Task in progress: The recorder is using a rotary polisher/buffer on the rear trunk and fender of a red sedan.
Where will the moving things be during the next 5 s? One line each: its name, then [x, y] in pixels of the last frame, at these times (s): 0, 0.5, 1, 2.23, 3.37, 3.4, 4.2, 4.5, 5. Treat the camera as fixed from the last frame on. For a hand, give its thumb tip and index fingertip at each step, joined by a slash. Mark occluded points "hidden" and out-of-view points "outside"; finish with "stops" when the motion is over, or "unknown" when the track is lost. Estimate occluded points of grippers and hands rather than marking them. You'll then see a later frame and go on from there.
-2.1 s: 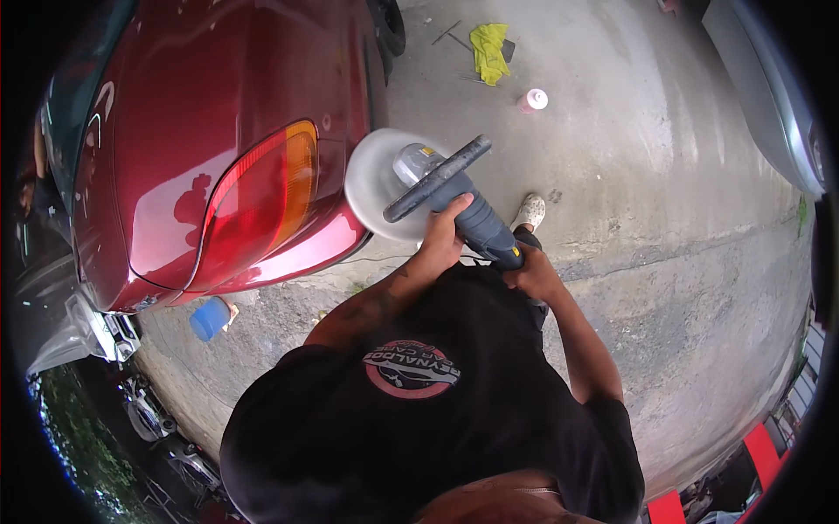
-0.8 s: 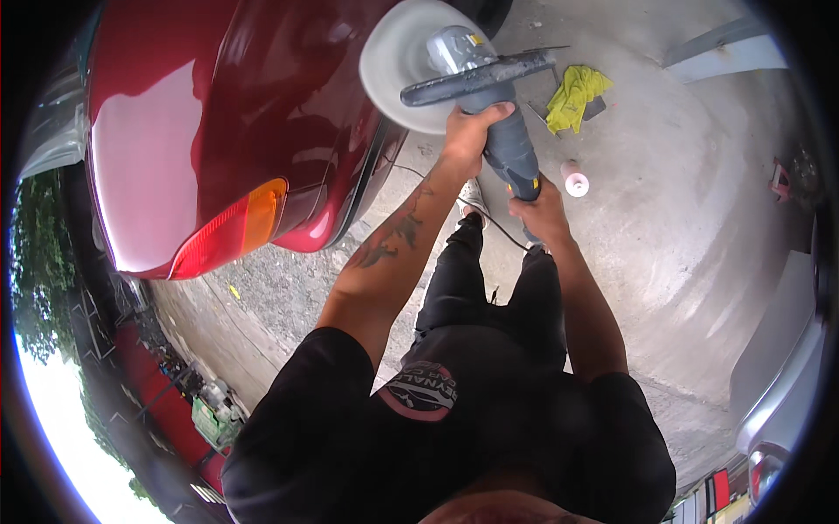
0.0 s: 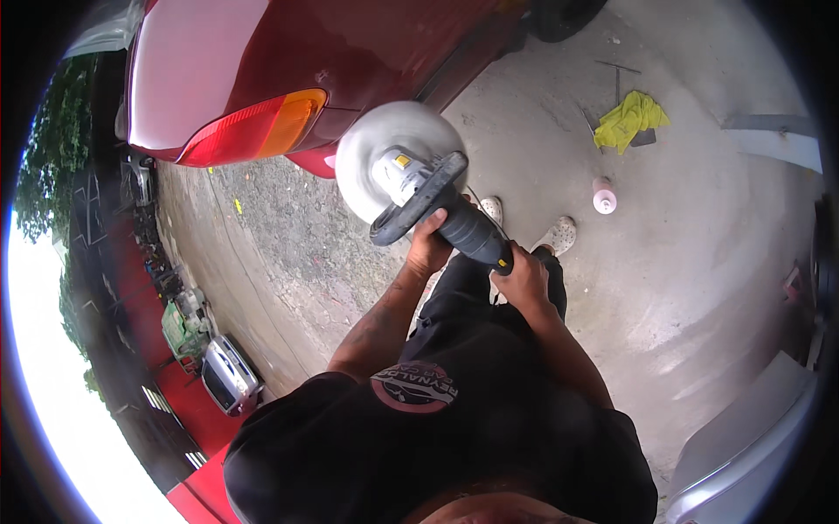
grey rotary polisher with white pad: [422, 190] [424, 208] [450, 204] [462, 99] [538, 60] [537, 63] [476, 147] [504, 106] [498, 114]
left hand: [439, 207]/[458, 190] [456, 229]/[455, 215] [482, 229]/[478, 210] [493, 131]/[481, 111] [543, 128]/[514, 95] [542, 129]/[513, 97] [496, 164]/[479, 153] [520, 129]/[504, 116] [521, 143]/[494, 125]
right hand: [498, 264]/[504, 244] [499, 276]/[503, 258] [514, 271]/[520, 253] [481, 158]/[507, 111] [528, 103]/[534, 75] [530, 103]/[535, 74] [483, 184]/[489, 147] [499, 144]/[510, 119] [500, 153]/[504, 122]

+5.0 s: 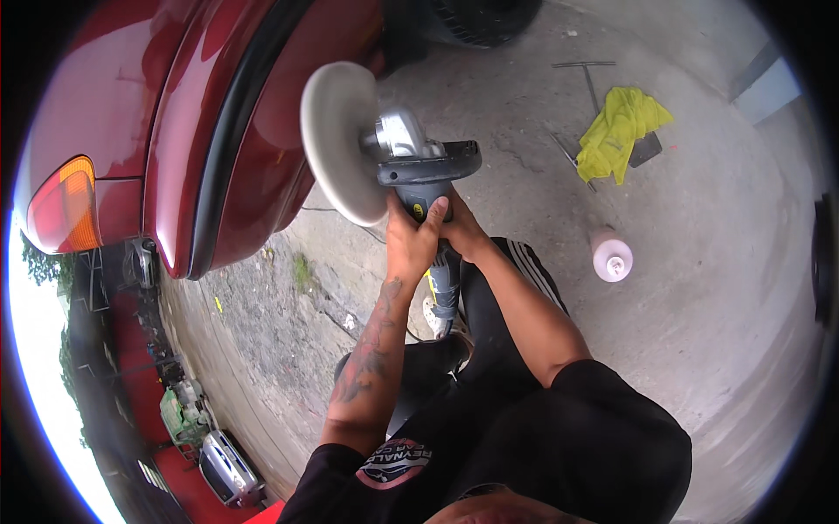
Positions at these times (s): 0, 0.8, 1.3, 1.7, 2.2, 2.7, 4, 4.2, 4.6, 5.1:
grey rotary polisher with white pad: [406, 160] [342, 275] [399, 167] [351, 243] [322, 265] [390, 188] [227, 291] [237, 297] [290, 292] [357, 223]
left hand: [445, 195]/[405, 178] [383, 254]/[367, 255] [416, 224]/[394, 206] [371, 256]/[360, 243] [341, 265]/[343, 249] [423, 221]/[422, 196] [235, 288]/[240, 271] [242, 298]/[247, 273] [319, 289]/[314, 270] [397, 238]/[379, 220]
right hand: [420, 220]/[428, 174] [386, 274]/[370, 247] [443, 213]/[442, 191] [391, 256]/[377, 225] [367, 265]/[323, 238] [428, 220]/[423, 182] [277, 296]/[232, 272] [289, 297]/[237, 277] [351, 297]/[286, 277] [423, 260]/[386, 218]

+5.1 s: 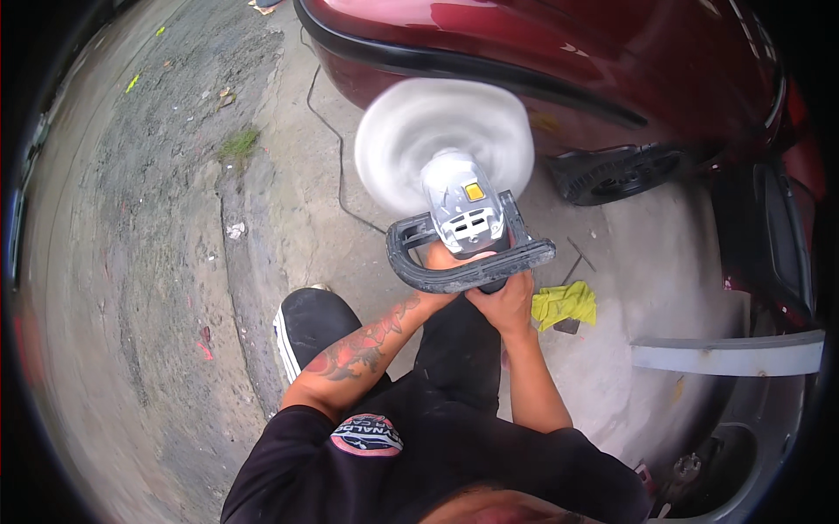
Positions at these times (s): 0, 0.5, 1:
grey rotary polisher with white pad: [461, 207] [370, 198] [460, 209]
left hand: [490, 253]/[477, 225] [413, 233]/[400, 215] [486, 247]/[479, 229]
right hand: [466, 277]/[501, 236] [426, 251]/[449, 193] [460, 261]/[499, 228]

